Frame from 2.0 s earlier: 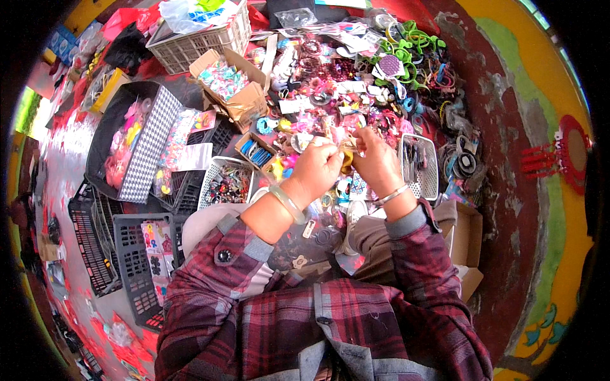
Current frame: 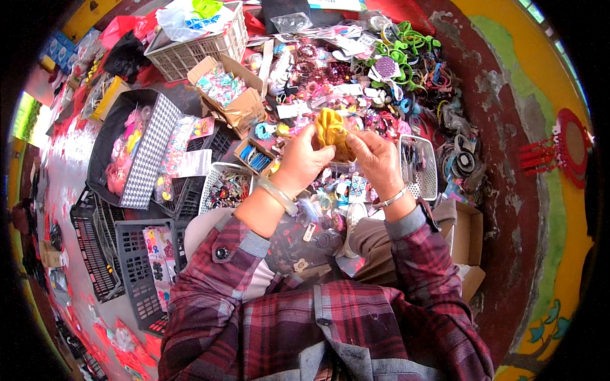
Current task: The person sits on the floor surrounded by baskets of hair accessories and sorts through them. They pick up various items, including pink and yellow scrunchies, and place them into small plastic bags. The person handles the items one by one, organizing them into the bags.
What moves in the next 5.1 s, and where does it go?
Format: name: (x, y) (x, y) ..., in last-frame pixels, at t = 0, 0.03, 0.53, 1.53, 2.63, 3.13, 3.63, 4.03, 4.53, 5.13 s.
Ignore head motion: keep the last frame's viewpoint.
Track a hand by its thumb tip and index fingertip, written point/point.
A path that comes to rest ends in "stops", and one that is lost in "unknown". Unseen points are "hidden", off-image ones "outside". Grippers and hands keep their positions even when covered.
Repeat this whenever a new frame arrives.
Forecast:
mustard yellow scrunchie: (332, 131) (331, 131) (338, 133) (345, 157) (353, 169) (351, 161) (352, 168) (354, 164) (340, 152) (353, 151)
small clear plastic bag: (337, 151) (337, 152) (339, 157) (346, 172) (349, 180) (350, 175) hidden hidden hidden (355, 168)
left hand: (338, 148)/(333, 128) (336, 147)/(332, 128) (330, 143)/(332, 131) (341, 172)/(349, 157) (344, 166)/(349, 167) (341, 180)/(351, 156) (340, 176)/(352, 161) (338, 174)/(351, 151) (334, 164)/(335, 155) (352, 161)/(357, 150)
right hand: (348, 141)/(350, 133) (345, 143)/(348, 133) (354, 141)/(345, 136) (358, 182)/(347, 166) (378, 179)/(363, 170) (364, 174)/(351, 166) (357, 193)/(344, 178) (354, 195)/(337, 179) (375, 149)/(372, 150) (361, 163)/(367, 136)

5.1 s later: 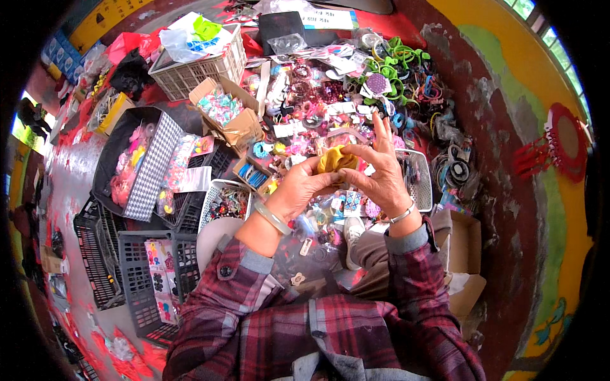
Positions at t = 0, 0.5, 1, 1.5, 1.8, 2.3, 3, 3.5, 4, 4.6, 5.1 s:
mustard yellow scrunchie: (336, 162) (340, 183) (333, 179) (330, 172) (329, 174) (328, 176) (323, 180) (328, 177) (333, 173) (320, 171) (320, 172)
small clear plastic bag: (338, 178) (341, 190) (332, 179) (330, 167) (329, 168) (328, 167) (323, 171) (325, 172) (332, 170) (320, 165) (321, 167)
left hand: (336, 172)/(341, 162) (336, 182)/(341, 166) (327, 167)/(335, 162) (311, 152)/(322, 154) (308, 151)/(322, 153) (307, 151)/(317, 146) (319, 161)/(329, 154) (326, 168)/(333, 157) (325, 164)/(333, 159) (291, 145)/(304, 143) (291, 146)/(304, 144)
right hand: (344, 173)/(348, 148) (343, 176)/(347, 170) (343, 169)/(348, 147) (342, 162)/(338, 154) (345, 159)/(340, 155) (347, 153)/(340, 155) (331, 163)/(328, 154) (333, 169)/(334, 164) (348, 153)/(350, 153) (414, 147)/(410, 146) (402, 155)/(401, 134)

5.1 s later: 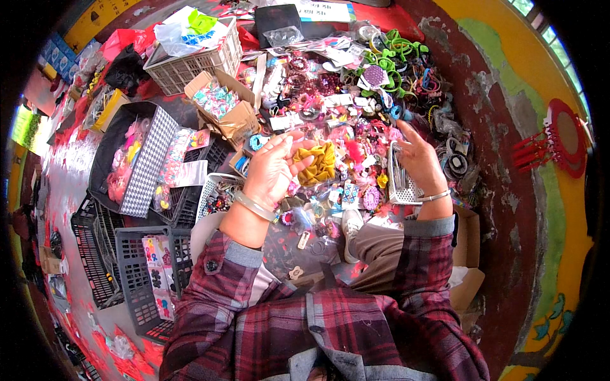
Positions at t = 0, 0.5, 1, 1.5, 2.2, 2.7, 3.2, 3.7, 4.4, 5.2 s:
mustard yellow scrunchie: (316, 164) (330, 178) (333, 177) (330, 184) (329, 184) (327, 177) (323, 186) (328, 180) (326, 147) (327, 149)
small clear plastic bag: (317, 158) (330, 170) (333, 172) (330, 176) (331, 177) (329, 173) (325, 180) (329, 176) (329, 146) (329, 148)
left hand: (287, 137)/(300, 135) (303, 143)/(318, 142) (309, 147)/(321, 144) (313, 153)/(323, 146) (307, 150)/(319, 146) (316, 154)/(321, 139) (322, 159)/(326, 155) (307, 143)/(318, 144) (320, 153)/(328, 145) (319, 151)/(323, 152)
right hand: (400, 146)/(399, 126) (351, 155)/(345, 144) (353, 151)/(345, 150) (352, 154)/(344, 148) (358, 151)/(350, 152) (368, 144)/(357, 142) (340, 167)/(342, 166) (356, 150)/(356, 155) (356, 143)/(349, 147) (339, 152)/(331, 152)

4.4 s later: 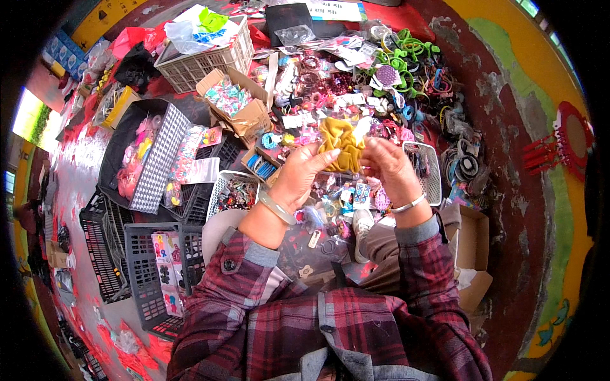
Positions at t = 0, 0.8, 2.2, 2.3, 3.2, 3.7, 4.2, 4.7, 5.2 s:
mustard yellow scrunchie: (341, 146) (342, 148) (341, 161) (342, 163) (347, 152) (333, 136) (117, 178) (139, 150) hidden
small clear plastic bag: (344, 145) (344, 147) (342, 161) (343, 163) (348, 151) (331, 132) (113, 176) (138, 149) hidden
left hand: (335, 152)/(343, 144) (334, 150)/(338, 151) (341, 160)/(345, 151) (343, 163)/(346, 156) (345, 162)/(350, 149) (327, 160)/(327, 157) (123, 179)/(123, 173) (135, 161)/(138, 156) (160, 135)/(160, 131)
right hand: (371, 142)/(364, 146) (354, 151)/(346, 151) (353, 153)/(348, 149) (354, 152)/(349, 148) (359, 152)/(357, 141) (355, 128)/(344, 123) (355, 163)/(349, 165) (334, 171)/(332, 175) (327, 179)/(323, 184)

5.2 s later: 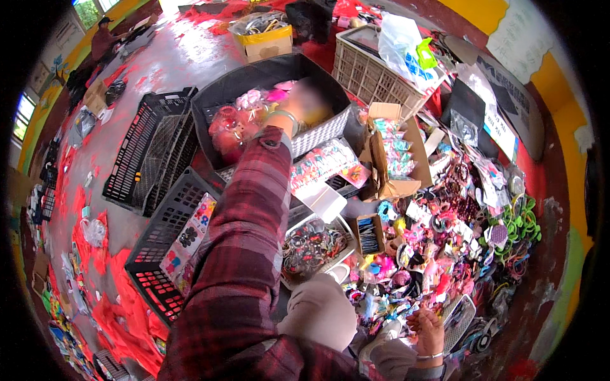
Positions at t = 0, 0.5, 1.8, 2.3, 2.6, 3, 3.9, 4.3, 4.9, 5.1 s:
gray-black ruffled scrunchie on round white card: hidden hidden (389, 242) (389, 242) (386, 243) (429, 261) (476, 320) (473, 330) stops
small clear packet with white label and yellow accessory: hidden hidden (394, 246) (394, 246) (390, 244) (432, 257) (467, 324) (475, 315) (474, 310) (474, 305)
left hand: (287, 107)/(288, 102) (318, 105)/(313, 108) (385, 252)/(384, 253) (390, 250)/(385, 238) (384, 248)/(384, 237) (425, 259)/(427, 254) (469, 319)/(473, 312) (468, 311)/(475, 310) (461, 301)/(471, 308) (462, 299)/(471, 301)
right hand: (423, 311)/(417, 312) (419, 334)/(412, 331) outside/(400, 380) outside/(414, 372) outside/(413, 374) outside/(407, 378) (487, 330)/(490, 312) (479, 340)/(482, 341) (481, 337)/(483, 336) (482, 337)/(486, 337)

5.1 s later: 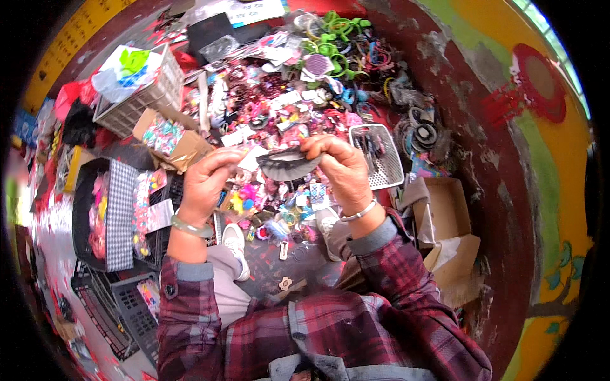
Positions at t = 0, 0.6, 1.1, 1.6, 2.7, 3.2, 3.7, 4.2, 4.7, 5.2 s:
gray-black ruffled scrunchie on round white card: (289, 164) (302, 165) (302, 166) (243, 172) (287, 200) (288, 203) (288, 201) (292, 203) (297, 207) (428, 132)
small clear packet with white label and yellow accessory: (250, 156) (244, 151) (242, 152) (232, 149) (265, 156) (269, 171) (266, 169) (269, 168) (230, 143) (243, 158)
left hand: (230, 168)/(238, 160) (232, 169)/(233, 160) (226, 172)/(236, 165) (230, 170)/(238, 165) (251, 168)/(243, 135) (266, 171)/(269, 169) (265, 170)/(263, 170) (266, 168)/(264, 170) (211, 145)/(214, 144) (236, 160)/(238, 155)
right hand: (318, 159)/(311, 157) (333, 166)/(329, 164) (333, 165)/(330, 164) (307, 169)/(297, 149) (283, 175)/(278, 171) (282, 181)/(277, 174) (285, 179)/(278, 170) (287, 184)/(276, 174) (304, 187)/(301, 183) (440, 149)/(437, 150)

